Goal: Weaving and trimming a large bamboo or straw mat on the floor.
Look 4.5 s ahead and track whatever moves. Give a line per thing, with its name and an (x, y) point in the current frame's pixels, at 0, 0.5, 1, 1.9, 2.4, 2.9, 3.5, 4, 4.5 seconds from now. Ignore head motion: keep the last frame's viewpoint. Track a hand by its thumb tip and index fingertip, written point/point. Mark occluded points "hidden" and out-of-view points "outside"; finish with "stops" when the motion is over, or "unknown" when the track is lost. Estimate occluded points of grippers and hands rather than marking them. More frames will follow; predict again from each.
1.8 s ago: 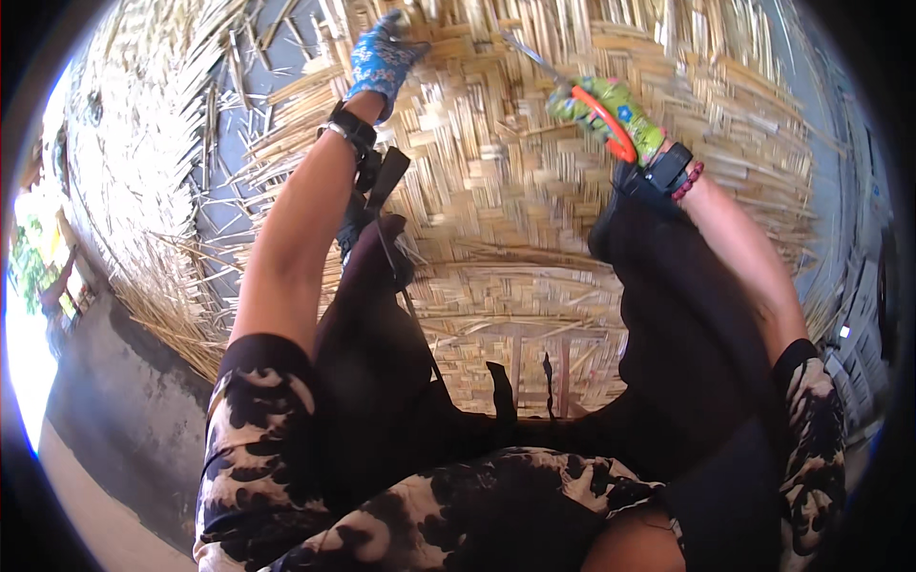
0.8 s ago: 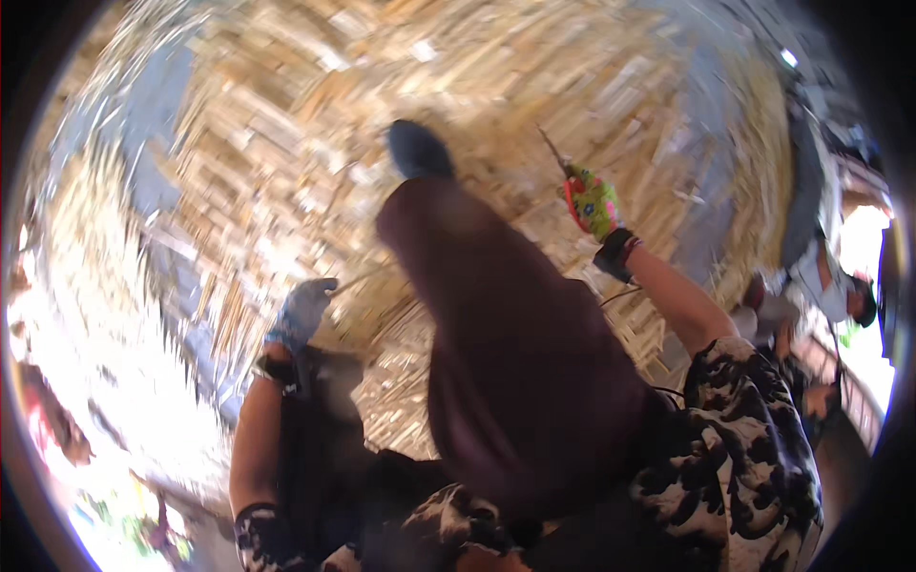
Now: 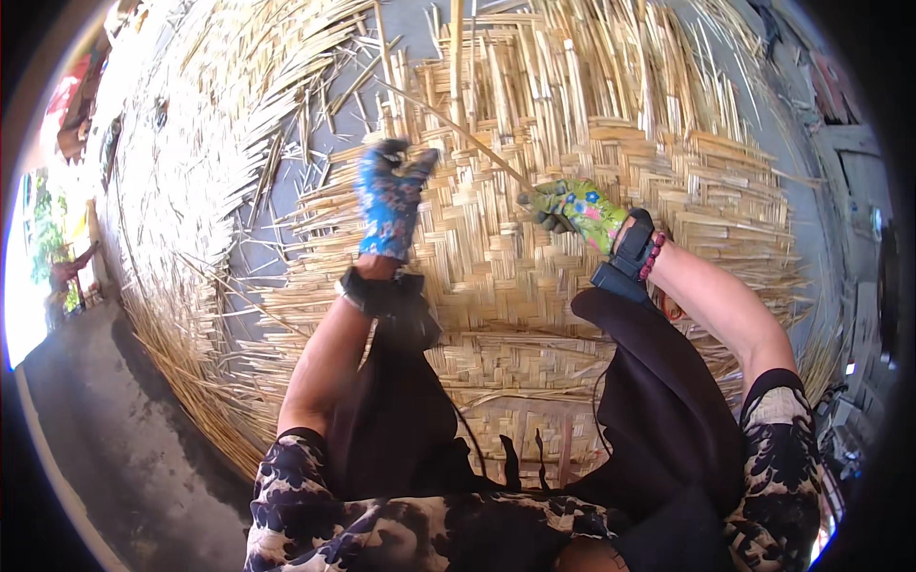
short split reed strip: (461, 133) (424, 170) (425, 150) (435, 147) (432, 155) (433, 152) (460, 165) (433, 161) (439, 137)
left hand: (438, 156)/(420, 138) (416, 160)/(426, 159) (444, 161)/(450, 152) (459, 171)/(464, 169) (462, 173)/(460, 176) (490, 190)/(487, 188) (482, 181)/(476, 171) (454, 167)/(450, 161) (486, 178)/(482, 171)
right hand: (538, 205)/(528, 204) (495, 204)/(483, 216) (507, 210)/(491, 218) (502, 211)/(499, 211) (509, 214)/(503, 210) (510, 217)/(504, 213) (505, 202)/(494, 198) (532, 212)/(518, 212) (518, 198)/(511, 208)

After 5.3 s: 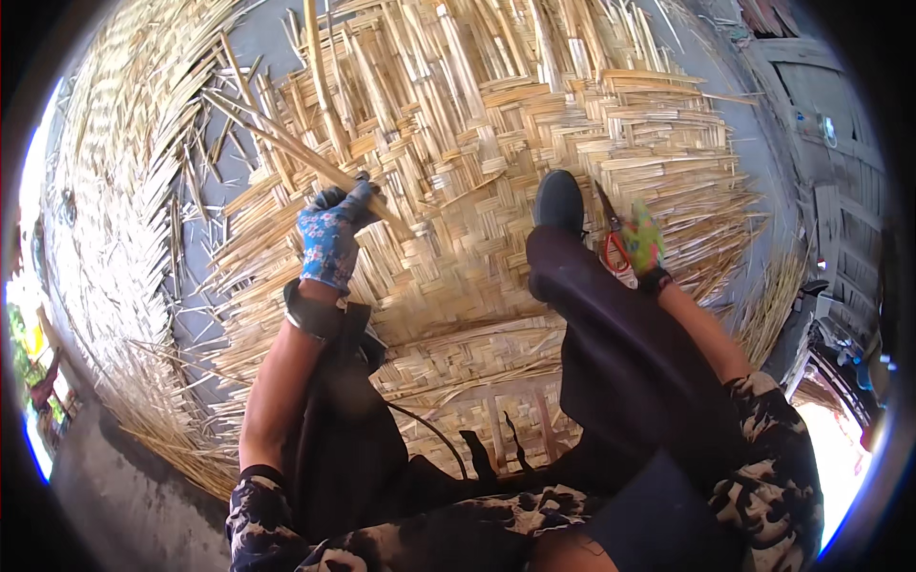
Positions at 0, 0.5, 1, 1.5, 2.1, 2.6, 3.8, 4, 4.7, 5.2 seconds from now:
orange-handled scissors: (613, 237) (647, 226) (458, 223) (469, 225) (492, 202) (495, 201) (478, 232) stops
short split reed strip: (318, 163) (321, 168) (294, 198) (287, 172) (281, 131) (293, 125) (369, 103) (352, 87) (358, 96) (355, 98)
left hand: (367, 187)/(369, 186) (357, 182)/(363, 184) (346, 178)/(348, 182) (346, 167)/(352, 169) (335, 164)/(332, 154) (339, 163)/(338, 155) (391, 205)/(390, 203) (387, 211)/(371, 189) (375, 206)/(376, 201) (390, 214)/(391, 198)
right hand: (624, 222)/(627, 205) (632, 228)/(642, 207) (457, 204)/(438, 217) (476, 221)/(459, 234) (495, 199)/(483, 207) (501, 188)/(488, 207) (374, 167)/(372, 171) (349, 155)/(363, 147) (349, 161)/(360, 158) (335, 166)/(356, 156)

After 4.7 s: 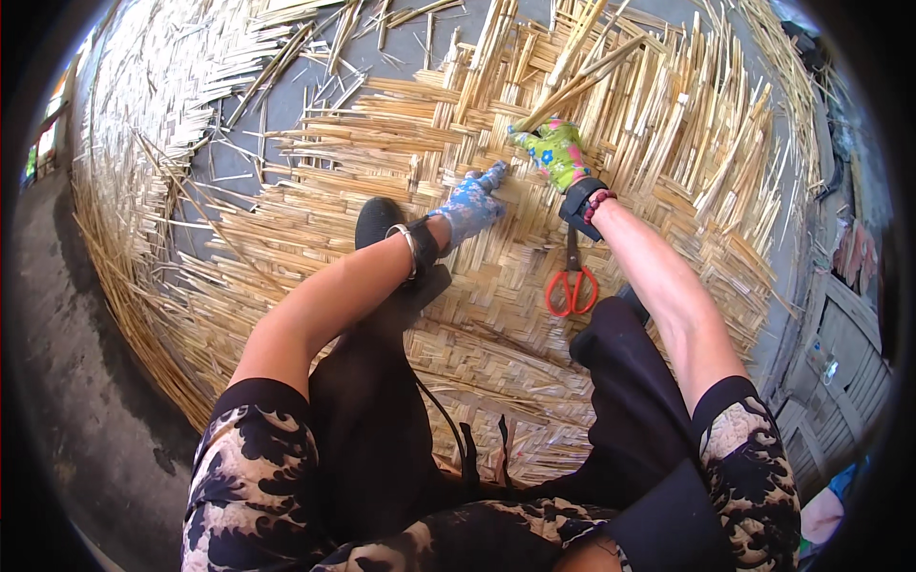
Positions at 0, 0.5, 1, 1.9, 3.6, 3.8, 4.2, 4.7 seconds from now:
orange-handled scissors: (571, 276) (571, 276) (571, 276) (571, 276) (571, 276) (571, 276) (556, 266) (604, 274)
short split reed strip: (570, 92) (567, 90) (577, 74) (578, 76) hidden hidden hidden hidden
left hand: (499, 186)/(499, 180) (500, 199)/(511, 186) (494, 207)/(504, 199) (497, 206)/(501, 197) unknown
right hand: (514, 133)/(527, 139) (501, 127)/(523, 134) (520, 105)/(522, 96) (525, 103)/(526, 92) (659, 367)/(650, 354) (603, 305)/(590, 290) (540, 283)/(543, 272) (606, 284)/(593, 261)

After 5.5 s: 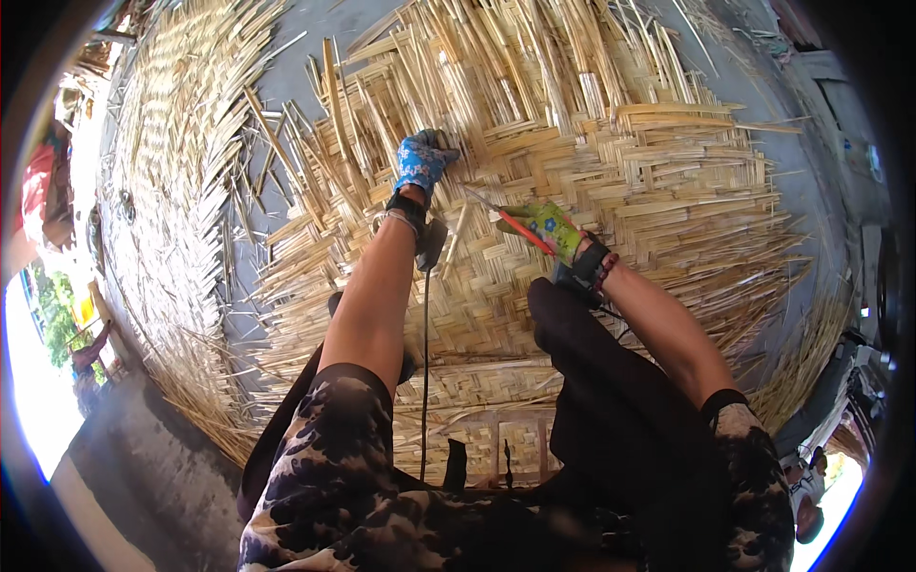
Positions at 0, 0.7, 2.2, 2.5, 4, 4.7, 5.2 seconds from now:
orange-handled scissors: (512, 223) (530, 195) (596, 200) (610, 181) (574, 269) hidden hidden
long thin reed strip: hidden hidden hidden hidden hidden (338, 429) (261, 461)
left hand: (446, 153)/(437, 140) (452, 163)/(412, 124) (547, 113)/(528, 105) (573, 128)/(545, 90) (402, 420)/(405, 407) (409, 381)/(406, 380) (177, 453)/(187, 427)
right hand: (518, 206)/(496, 213) (529, 192)/(519, 175) (616, 215)/(605, 197) (613, 196)/(618, 181) (607, 340)/(608, 332) (584, 361)/(585, 345) (580, 326)/(582, 308)

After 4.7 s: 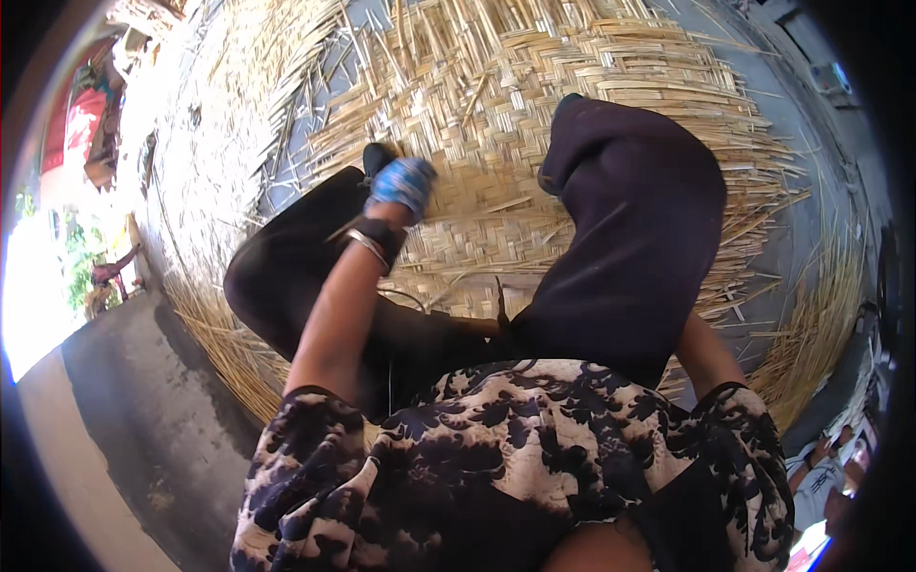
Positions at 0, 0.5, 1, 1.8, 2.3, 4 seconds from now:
long thin reed strip: (348, 229) (272, 188) (370, 18) (452, 118) (439, 60) hidden
left hand: (424, 187)/(422, 189) (216, 137)/(235, 130) (364, 49)/(381, 40) (391, 104)/(400, 71) (327, 99)/(324, 96) (427, 324)/(437, 321)
right hand: (593, 225)/(594, 214) (590, 207)/(592, 194) (733, 221)/(735, 202) (538, 30)/(512, 14) (604, 38)/(593, 36) outside

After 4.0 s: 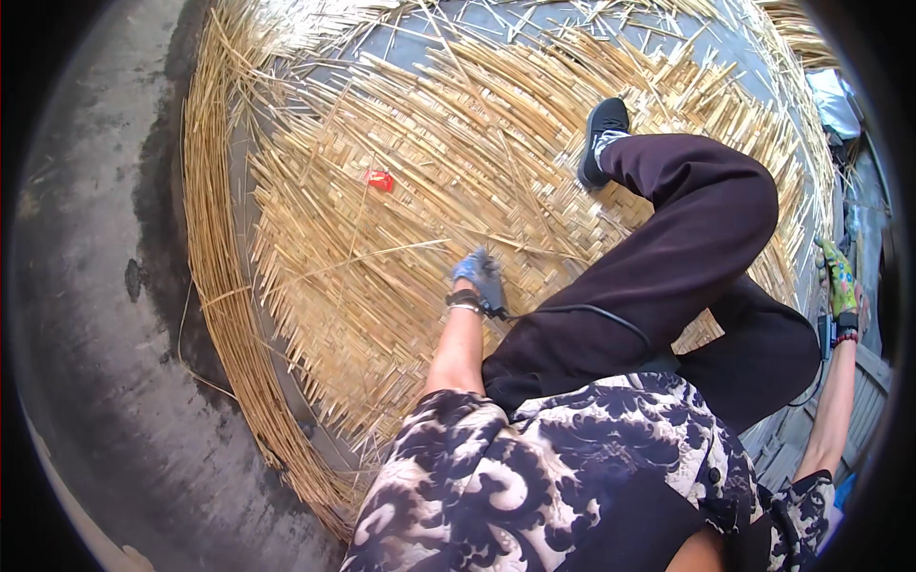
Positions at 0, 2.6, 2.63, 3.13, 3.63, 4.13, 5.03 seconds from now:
long thin reed strip: hidden (846, 233) (848, 241) (860, 260) (856, 249) (844, 270) (856, 268)
left hand: (477, 247)/(486, 254) (838, 278)/(862, 280) (838, 283)/(861, 284) unknown
right hand: (831, 253)/(822, 240) (841, 308)/(835, 274) (842, 322)/(838, 286) (852, 397)/(850, 377) (837, 428)/(832, 417) (839, 413)/(834, 403) (855, 405)/(853, 393)

